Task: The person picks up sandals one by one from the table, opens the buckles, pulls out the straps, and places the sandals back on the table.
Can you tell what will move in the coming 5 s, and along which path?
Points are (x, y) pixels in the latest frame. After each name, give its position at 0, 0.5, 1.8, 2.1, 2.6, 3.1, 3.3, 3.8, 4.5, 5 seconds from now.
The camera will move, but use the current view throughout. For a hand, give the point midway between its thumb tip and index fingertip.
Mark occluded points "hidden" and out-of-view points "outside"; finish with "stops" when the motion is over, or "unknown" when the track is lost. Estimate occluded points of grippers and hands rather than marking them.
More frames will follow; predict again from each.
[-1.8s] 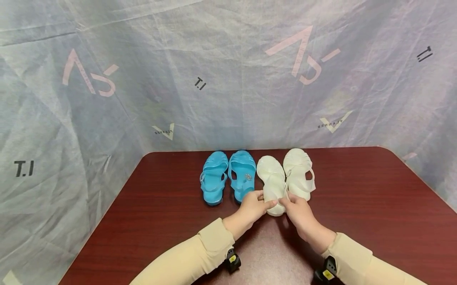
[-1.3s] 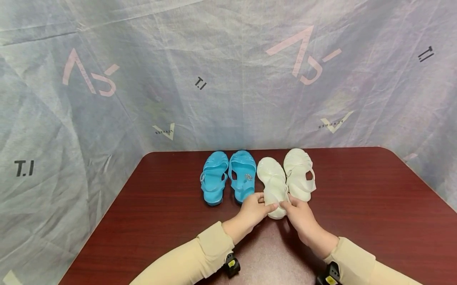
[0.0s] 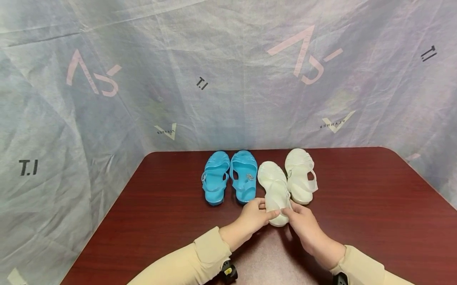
left hand: (275, 207) (276, 208) (270, 203) (282, 194) (292, 198) (290, 201) stops
right hand: (284, 205) (286, 206) (287, 210) (290, 209) (291, 213) (292, 213) (292, 211) stops

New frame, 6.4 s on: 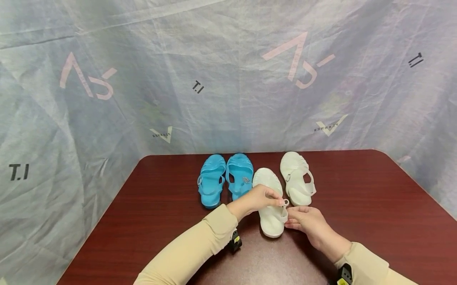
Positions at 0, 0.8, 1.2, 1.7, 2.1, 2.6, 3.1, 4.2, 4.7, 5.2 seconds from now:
right hand: (286, 212) (288, 200) (289, 199) (288, 202) (289, 200) (289, 198) (289, 197) (290, 196) (289, 196) (281, 203)

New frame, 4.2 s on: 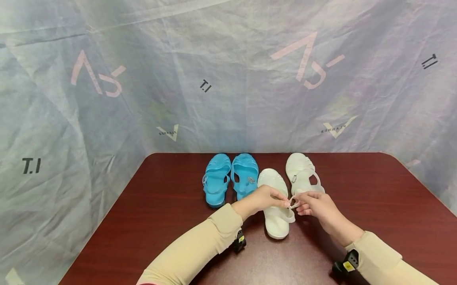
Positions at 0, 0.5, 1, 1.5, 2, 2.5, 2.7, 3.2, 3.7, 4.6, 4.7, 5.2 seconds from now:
left hand: (290, 205) (291, 205) (288, 200) (285, 200) (285, 200) (281, 198) (279, 199) (280, 198) (283, 203) (280, 206) stops
right hand: (296, 197) (295, 197) (286, 204) stops

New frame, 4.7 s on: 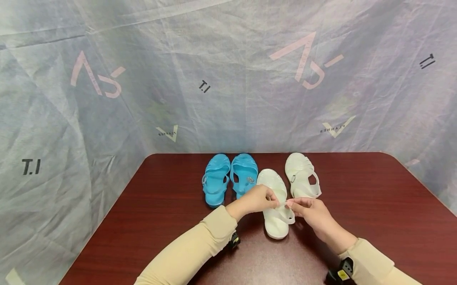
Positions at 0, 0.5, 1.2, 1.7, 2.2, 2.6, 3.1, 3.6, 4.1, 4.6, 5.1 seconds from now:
left hand: (279, 206) (281, 209) (281, 205) (282, 207) (281, 203) (279, 204) (276, 202) (272, 200) (270, 199) (270, 212) (270, 219)
right hand: (288, 204) (287, 203) (286, 203) (288, 203) (283, 203) (286, 203) (289, 203) (290, 202) (296, 206) (299, 212) (291, 221)

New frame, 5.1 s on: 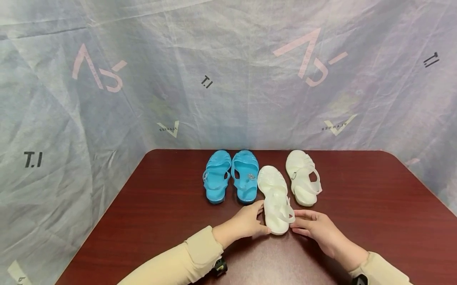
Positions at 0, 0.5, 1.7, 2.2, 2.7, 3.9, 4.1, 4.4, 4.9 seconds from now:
white sandal: (276, 199) (275, 200) (276, 193) (276, 193) (276, 192) (275, 186) stops
left hand: (271, 216) (273, 218) (272, 209) (272, 209) (273, 209) (273, 203) (272, 200) (270, 196) (270, 195)
right hand: (292, 218) (287, 221) (286, 213) (286, 213) (286, 212) (286, 206) (283, 205) (280, 202) (279, 204)

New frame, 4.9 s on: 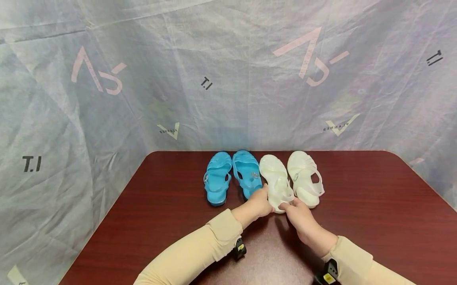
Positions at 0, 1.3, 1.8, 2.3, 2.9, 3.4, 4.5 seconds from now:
left hand: (272, 196) (272, 197) (270, 196) (277, 198) (288, 174) (300, 172) (310, 180)
right hand: (281, 205) (279, 198) (279, 197) (286, 191) (298, 173) (307, 169) (323, 171)

